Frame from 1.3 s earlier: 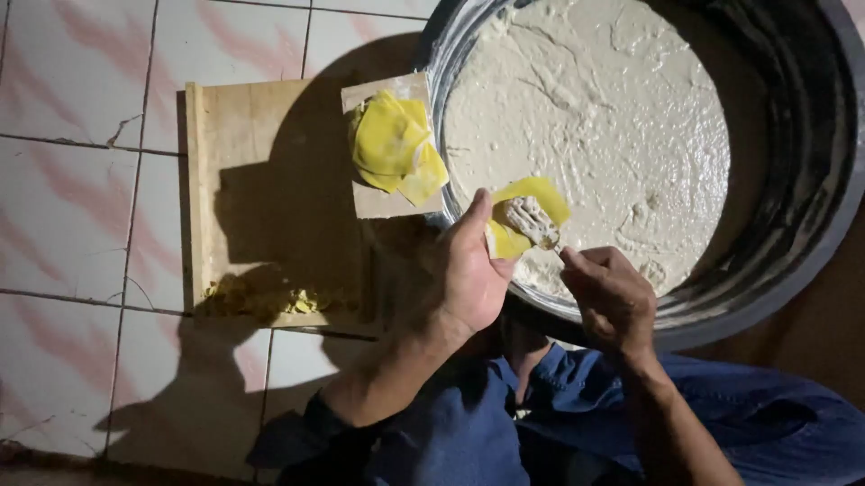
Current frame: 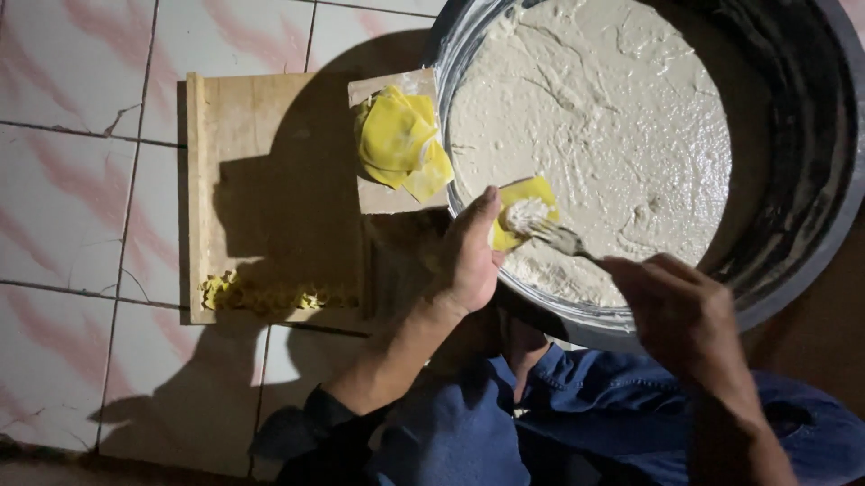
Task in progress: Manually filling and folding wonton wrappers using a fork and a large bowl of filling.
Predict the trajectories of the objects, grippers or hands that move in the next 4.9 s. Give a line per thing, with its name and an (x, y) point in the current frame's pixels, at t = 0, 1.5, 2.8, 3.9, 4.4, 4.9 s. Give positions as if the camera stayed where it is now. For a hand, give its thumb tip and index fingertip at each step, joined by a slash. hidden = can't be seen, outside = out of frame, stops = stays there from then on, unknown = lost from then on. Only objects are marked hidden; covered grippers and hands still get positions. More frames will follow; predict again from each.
metal fork: (584, 252) (545, 243) (718, 244) (705, 229) (689, 250) (646, 248)
yellow wonton wrapper: (523, 213) (525, 189) (575, 250) (582, 245) (582, 254) (577, 249)
left hand: (494, 195)/(522, 189) (506, 181)/(520, 185) (544, 292)/(560, 226) (559, 267)/(552, 239) (562, 261)/(559, 243) (568, 266)/(569, 250)
right hand: (613, 276)/(600, 266) (563, 276)/(549, 253) (642, 287)/(649, 273) (606, 252)/(627, 236) (603, 264)/(611, 248) (585, 264)/(588, 252)

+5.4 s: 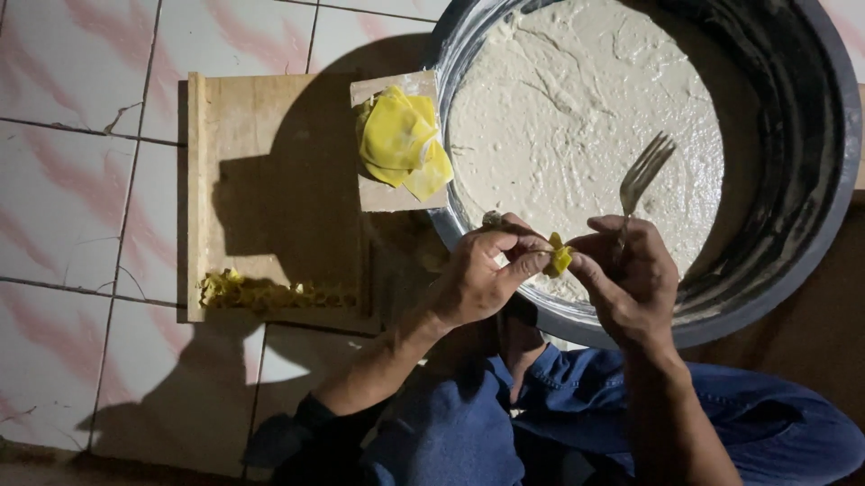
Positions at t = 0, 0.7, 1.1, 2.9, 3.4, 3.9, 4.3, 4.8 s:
metal fork: (627, 213) (594, 217) (553, 230) hidden hidden hidden (626, 236) (621, 245)
yellow wonton wrapper: (558, 257) (534, 256) (530, 248) (172, 257) (237, 244) (254, 269) hidden hidden
left hand: (551, 252)/(550, 252) (524, 253)/(549, 238) (526, 253)/(537, 237) (170, 263)/(164, 255) (226, 251)/(226, 242) (246, 274)/(245, 265) (254, 247)/(251, 224) (419, 155)/(408, 153)
right hand: (563, 255)/(588, 219) (557, 250)/(571, 238) (542, 259)/(546, 257) unknown

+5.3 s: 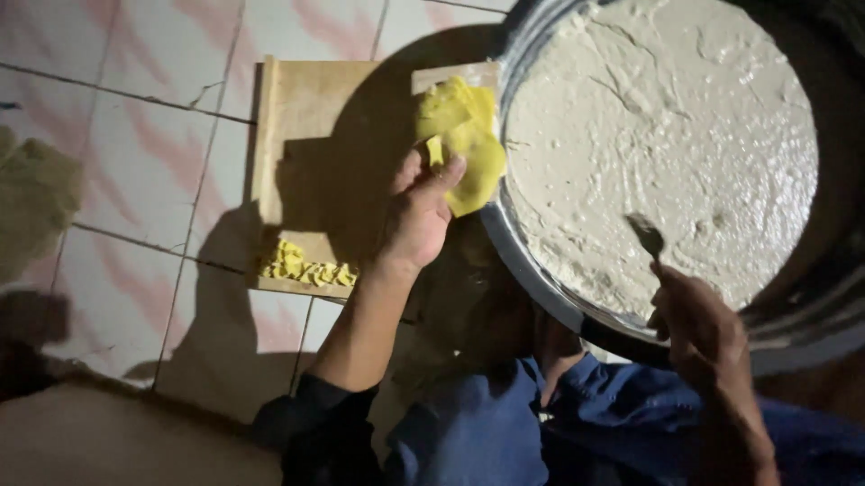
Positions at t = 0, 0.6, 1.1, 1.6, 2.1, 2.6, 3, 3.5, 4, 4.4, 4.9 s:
metal fork: (657, 261) (642, 277) (630, 290) (633, 295) (616, 260) (615, 260) (632, 271) (654, 256) (701, 255) (677, 266) (588, 266)
yellow wonton wrapper: (469, 173) (521, 214) (513, 213) (527, 228) (580, 217) (582, 221) (562, 219) (579, 239) (568, 219) (562, 198) (571, 204)
left hand: (453, 153)/(458, 136) (502, 191)/(515, 191) (483, 192)/(502, 172) (506, 206)/(523, 199) (537, 191)/(562, 187) (554, 189)/(574, 189) (536, 195)/(553, 196) (569, 212)/(590, 218) (549, 196)/(581, 197) (528, 184)/(567, 168) (543, 182)/(576, 167)
right hand: (676, 309)/(656, 271) (655, 312)/(626, 299) (663, 319)/(633, 297) (668, 332)/(647, 309) (622, 293)/(626, 268) (644, 300)/(632, 275) (666, 311)/(651, 293) (703, 282)/(679, 267) (735, 281)/(722, 270) (697, 290)/(685, 279) (608, 297)/(593, 271)

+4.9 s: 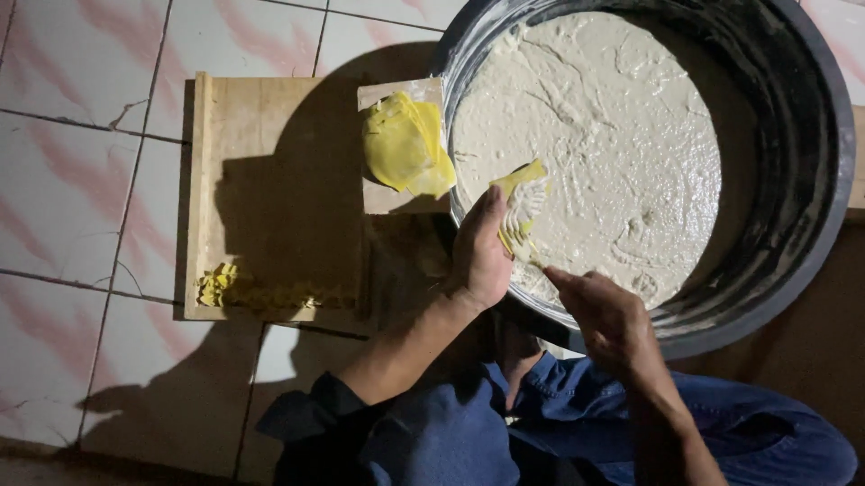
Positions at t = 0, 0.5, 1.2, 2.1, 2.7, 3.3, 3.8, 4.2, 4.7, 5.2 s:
metal fork: (542, 266) (566, 264) (628, 284) (711, 291) (703, 318) (656, 261) (634, 250) (631, 250) hidden hidden
yellow wonton wrapper: (522, 208) (526, 212) (543, 249) (572, 260) (588, 272) (565, 268) (561, 278) (511, 269) (216, 261) (263, 276)
left hand: (495, 188)/(524, 173) (488, 188)/(524, 168) (520, 212)/(558, 210) (546, 280)/(545, 238) (559, 277)/(566, 266) (561, 265)/(563, 260) (555, 278)/(580, 256) (493, 268)/(516, 247) (214, 268)/(209, 260) (253, 274)/(261, 265)
right hand: (562, 293)/(547, 269) (589, 295)/(579, 278) (572, 262)/(591, 251) (605, 275)/(615, 267) (609, 289)/(616, 282) (568, 272)/(608, 238) (566, 281)/(602, 227) (584, 276)/(616, 239) (595, 279)/(609, 259) (597, 284)/(604, 265)

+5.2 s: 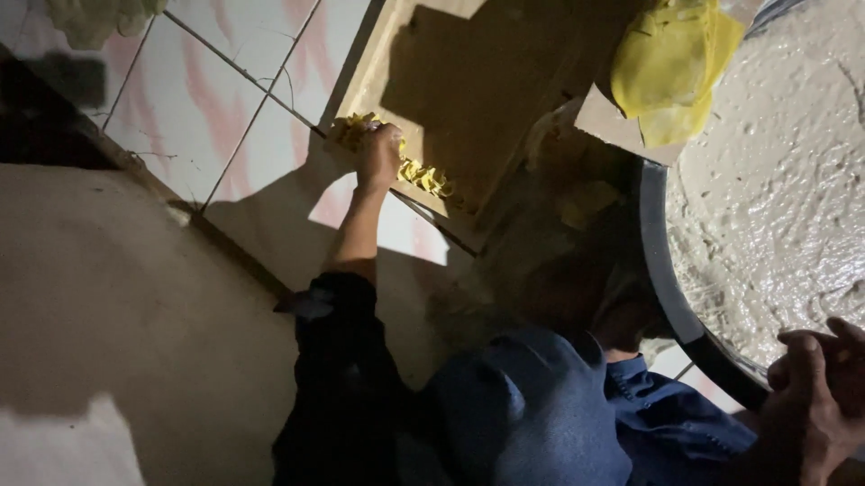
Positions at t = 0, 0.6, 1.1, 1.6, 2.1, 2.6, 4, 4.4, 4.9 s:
metal fork: hidden (854, 322) (821, 322) (826, 322) (830, 315) (792, 44) (779, 62) (777, 54) (773, 222)
yellow wonton wrapper: hidden (680, 60) (664, 62) (688, 73) (641, 38) (652, 44) (692, 54) (590, 37) (733, 128)
left hand: (393, 140)/(403, 135) (565, 107)/(576, 85) (652, 110)/(654, 93) (663, 73)/(659, 76) (621, 11)/(615, 19) (622, 18)/(623, 15) (677, 109)/(697, 99) (552, 6)/outside (710, 132)/(709, 113)
right hand: (800, 337)/(820, 321) (784, 333)/(810, 320) (763, 337)/(787, 320) (767, 339)/(782, 322) (774, 331)/(786, 314) (748, 78)/(732, 70) (695, 100)/(700, 106) (718, 90)/(722, 89) (838, 358)/(823, 343)

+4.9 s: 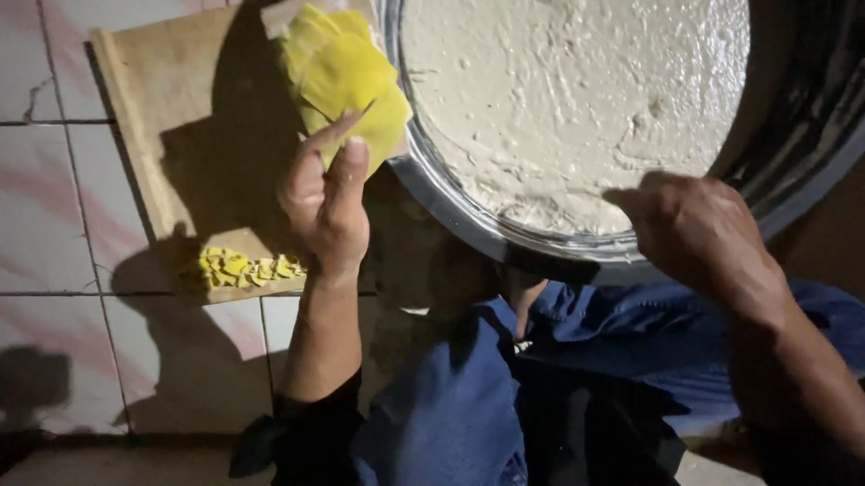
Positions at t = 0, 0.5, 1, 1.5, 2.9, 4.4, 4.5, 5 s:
metal fork: (507, 136) (599, 221) (608, 231) (578, 183) (631, 178) (594, 187) (604, 183) (720, 175)
yellow wonton wrapper: (368, 124) (434, 125) (424, 153) (514, 155) (504, 149) (532, 186) (557, 194) (523, 175)
left hand: (347, 145)/(349, 120) (384, 116)/(418, 82) (387, 143)/(418, 109) (477, 125)/(498, 121) (473, 132)/(511, 132) (518, 157)/(549, 169) (535, 170)/(562, 175) (500, 136)/(535, 138)
right hand: (630, 204)/(615, 198) (647, 248)/(620, 239) (633, 244)/(620, 246) (597, 235)/(596, 196) (671, 210)/(650, 195) (681, 196)/(629, 194) (671, 186)/(626, 181) (631, 205)/(667, 149)

